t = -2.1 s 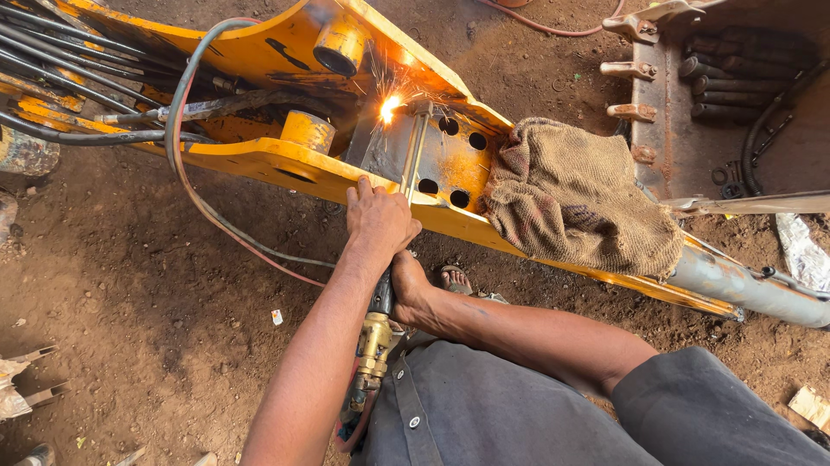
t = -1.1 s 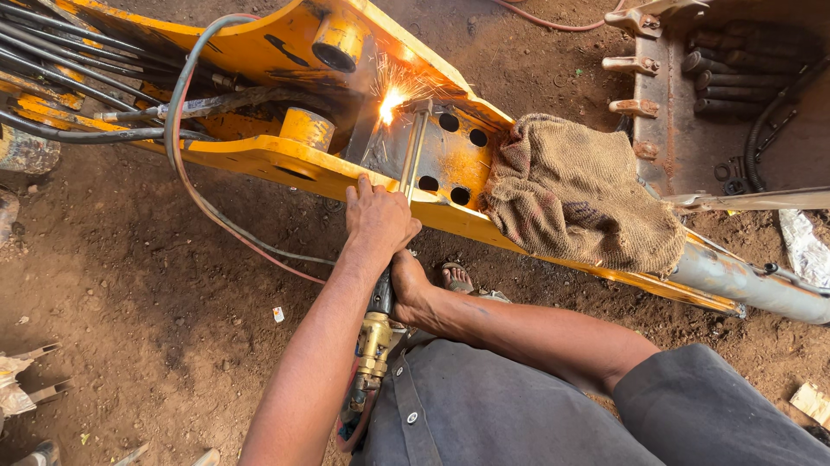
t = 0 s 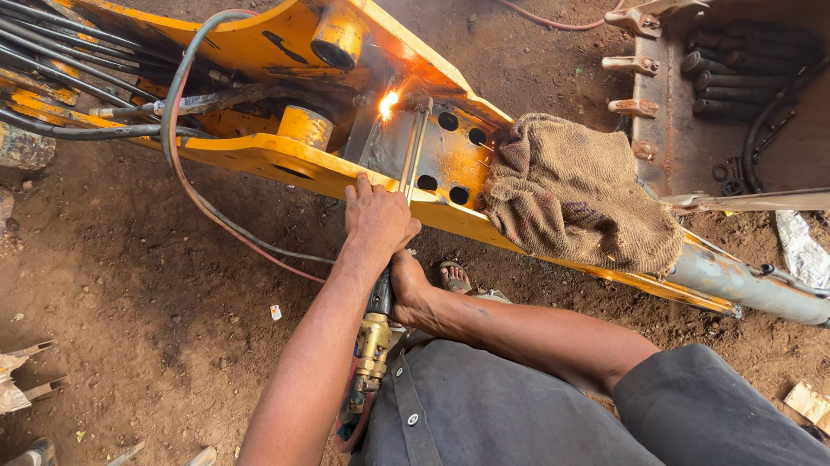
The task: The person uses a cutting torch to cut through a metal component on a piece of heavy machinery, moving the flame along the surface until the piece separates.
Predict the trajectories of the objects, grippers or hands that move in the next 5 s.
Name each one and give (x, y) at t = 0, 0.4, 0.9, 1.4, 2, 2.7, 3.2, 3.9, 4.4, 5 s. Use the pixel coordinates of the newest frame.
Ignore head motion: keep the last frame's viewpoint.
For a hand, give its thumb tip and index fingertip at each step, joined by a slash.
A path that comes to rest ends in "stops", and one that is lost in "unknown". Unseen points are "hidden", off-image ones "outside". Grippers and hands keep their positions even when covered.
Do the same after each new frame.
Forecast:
left hand: (415, 223)/(392, 203) (414, 226)/(391, 205) (415, 226)/(392, 206) (415, 230)/(392, 207) (415, 230)/(392, 207) (414, 232)/(391, 213) (414, 233)/(391, 216) stops
right hand: (382, 240)/(362, 253) (379, 242)/(360, 255) (381, 248)/(362, 258) (380, 248)/(361, 259) (381, 254)/(364, 261) (381, 256)/(365, 263) (381, 256)/(363, 265) (381, 257)/(362, 267) (380, 266)/(362, 270) (382, 267)/(363, 271)

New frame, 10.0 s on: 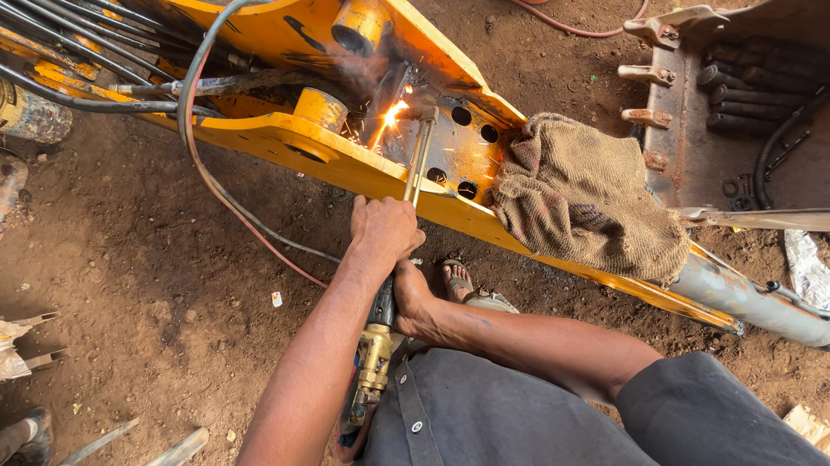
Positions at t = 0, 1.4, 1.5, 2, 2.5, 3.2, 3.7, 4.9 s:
brass gas cutting torch: (414, 185) (413, 188) (412, 188) (412, 189) (411, 190) (410, 192) (434, 195) (436, 192)
left hand: (419, 235)/(397, 219) (419, 238)/(397, 223) (419, 238)/(398, 222) (419, 239)/(398, 222) (420, 240)/(397, 222) (420, 240)/(398, 226) (436, 221)/(417, 218) (444, 219)/(430, 224)
right hand: (387, 257)/(367, 266) (386, 261)/(367, 267) (386, 261)/(366, 267) (387, 265)/(368, 270) (387, 266)/(370, 271) (385, 266)/(366, 273) (398, 244)/(378, 259) (413, 241)/(392, 259)

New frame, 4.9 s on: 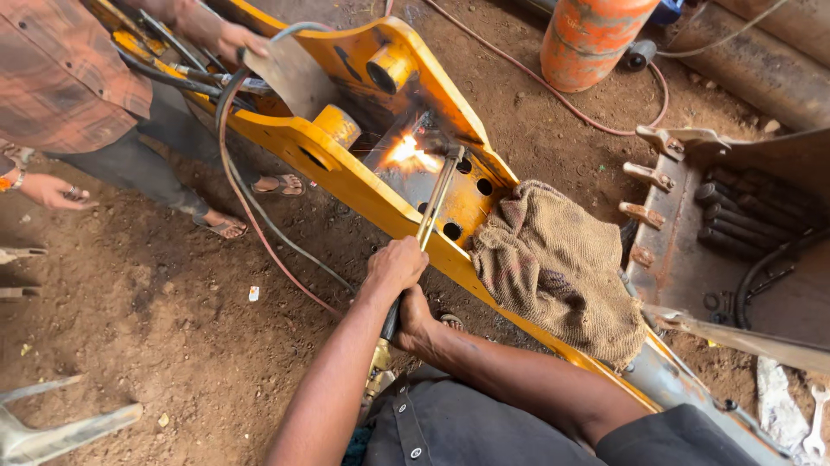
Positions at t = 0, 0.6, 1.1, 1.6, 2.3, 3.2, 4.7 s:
brass gas cutting torch: (425, 227) (407, 236) (404, 236) (402, 233) (403, 230) stops
left hand: (427, 254)/(414, 256) (407, 262)/(394, 264) (405, 262)/(390, 266) (405, 259)/(390, 263) (405, 256)/(391, 262) (406, 253)/(392, 258) (411, 251)/(396, 258)
right hand: (392, 265)/(368, 277) (377, 275)/(354, 282) (374, 277)/(352, 285) (377, 275)/(353, 283) (378, 274)/(356, 286) (380, 272)/(360, 283) (383, 272)/(361, 279)

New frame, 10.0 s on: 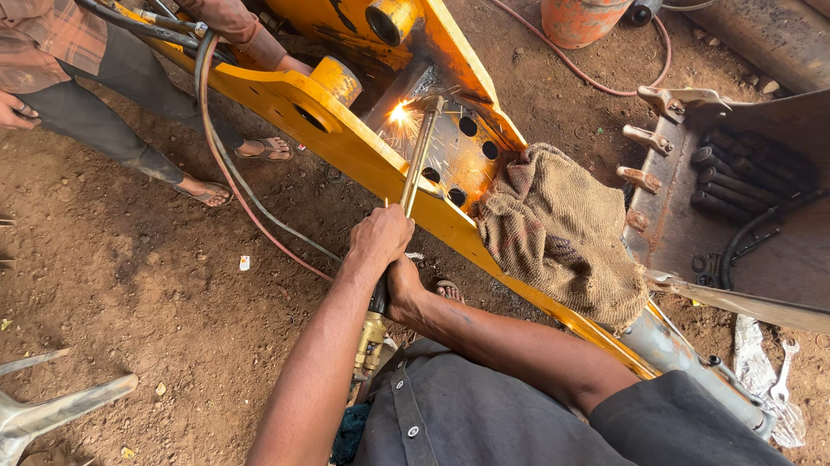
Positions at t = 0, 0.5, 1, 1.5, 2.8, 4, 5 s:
left hand: (412, 223)/(398, 229) (411, 224)/(397, 230) (411, 224)/(397, 231) (410, 225)/(396, 232) (412, 225)/(397, 230) (402, 238)/(382, 230) (404, 239)/(382, 228)

